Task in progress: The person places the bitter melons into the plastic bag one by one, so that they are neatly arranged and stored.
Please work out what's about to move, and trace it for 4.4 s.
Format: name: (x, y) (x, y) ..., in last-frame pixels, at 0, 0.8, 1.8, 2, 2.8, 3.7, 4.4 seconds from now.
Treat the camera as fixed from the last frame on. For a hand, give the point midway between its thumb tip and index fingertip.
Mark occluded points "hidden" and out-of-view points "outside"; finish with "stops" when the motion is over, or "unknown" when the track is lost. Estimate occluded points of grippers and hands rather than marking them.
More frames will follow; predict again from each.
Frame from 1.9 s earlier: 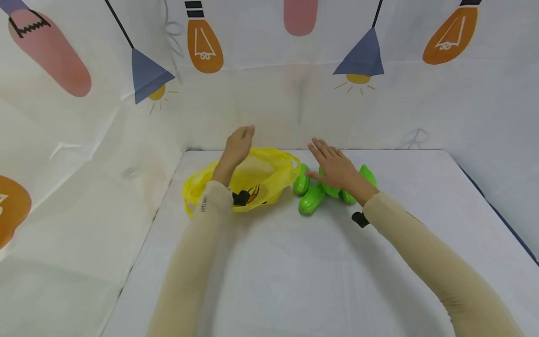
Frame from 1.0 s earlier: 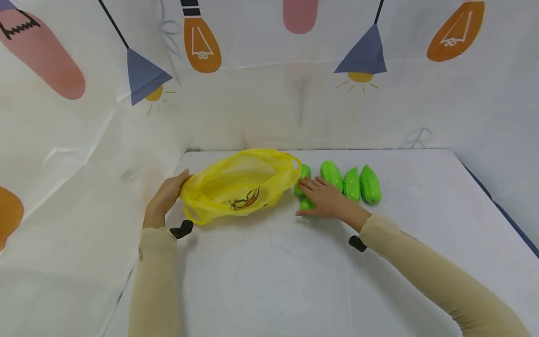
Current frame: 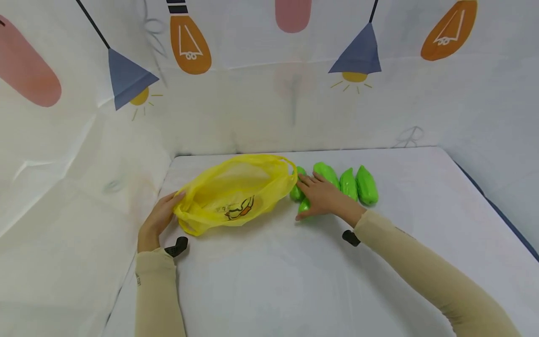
green bitter melon: (307, 203) (310, 205) (312, 206) (312, 205) (301, 185) (220, 200) (215, 199)
right hand: (297, 200) (307, 208) (310, 208) (309, 209) (296, 185) (213, 201) (210, 200)

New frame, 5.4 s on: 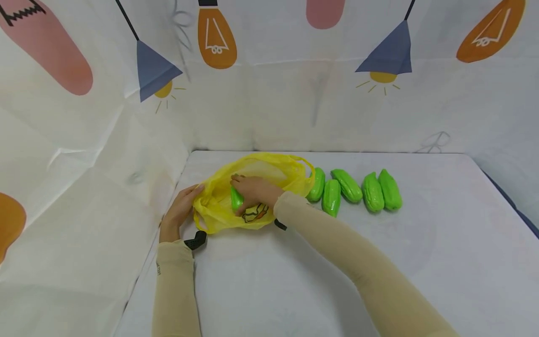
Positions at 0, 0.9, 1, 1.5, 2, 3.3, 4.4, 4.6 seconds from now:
right hand: (230, 199) (230, 199) (231, 199) (230, 198) (281, 175) (347, 189) stops

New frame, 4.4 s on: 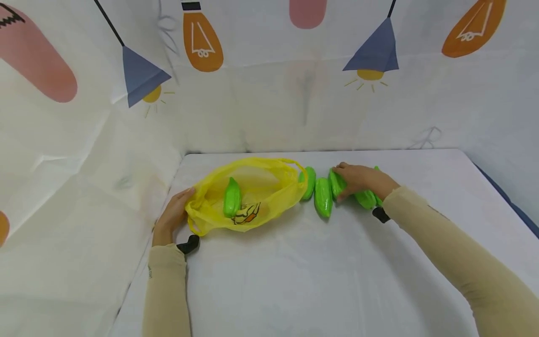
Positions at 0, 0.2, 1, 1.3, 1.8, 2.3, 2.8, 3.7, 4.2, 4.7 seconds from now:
green bitter melon: (338, 184) (337, 185) (336, 183) (336, 183) (333, 169) (286, 151) (233, 189) (239, 194) (241, 196) (243, 197)
right hand: (337, 186) (338, 185) (335, 185) (335, 186) (331, 169) (282, 150) (225, 189) (235, 193) (238, 195) (240, 197)

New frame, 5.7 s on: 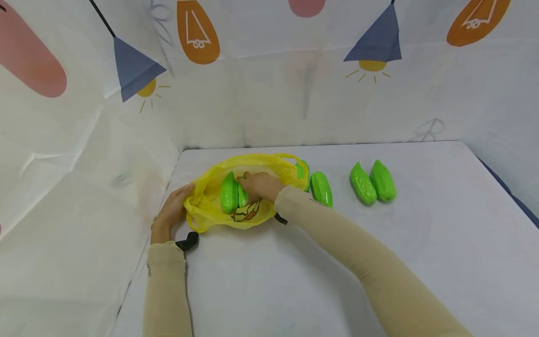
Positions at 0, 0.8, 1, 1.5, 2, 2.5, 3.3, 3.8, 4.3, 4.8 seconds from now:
right hand: (239, 194) (234, 189) (236, 192) (230, 191) (294, 172) (361, 181) (362, 185) stops

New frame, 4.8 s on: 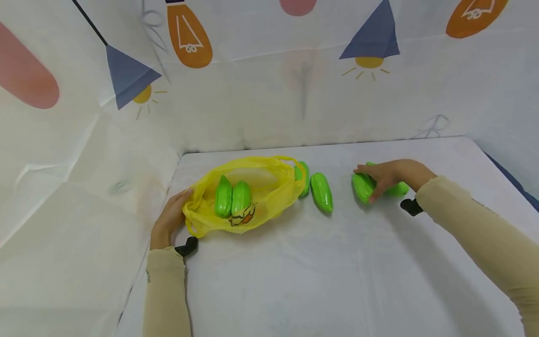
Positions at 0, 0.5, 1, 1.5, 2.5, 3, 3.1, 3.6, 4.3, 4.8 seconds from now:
green bitter melon: (364, 187) (363, 192) (361, 191) (359, 192) (291, 155) (254, 170) (246, 178) (244, 192) (246, 196) (247, 201)
right hand: (363, 188) (364, 192) (362, 192) (362, 193) (294, 153) (254, 170) (246, 177) (241, 191) (244, 195) (246, 203)

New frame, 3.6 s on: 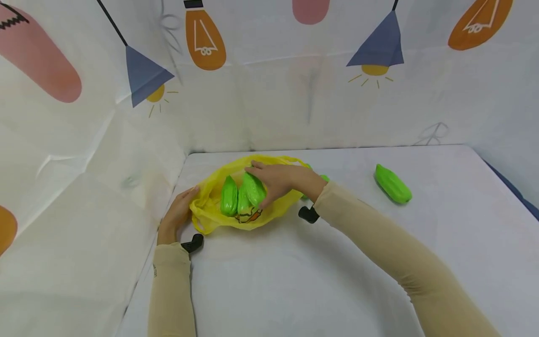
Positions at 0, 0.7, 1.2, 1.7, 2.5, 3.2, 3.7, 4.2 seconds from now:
right hand: (251, 190) (252, 193) (253, 201) (253, 201) (253, 201) (252, 199) (246, 198) (259, 188)

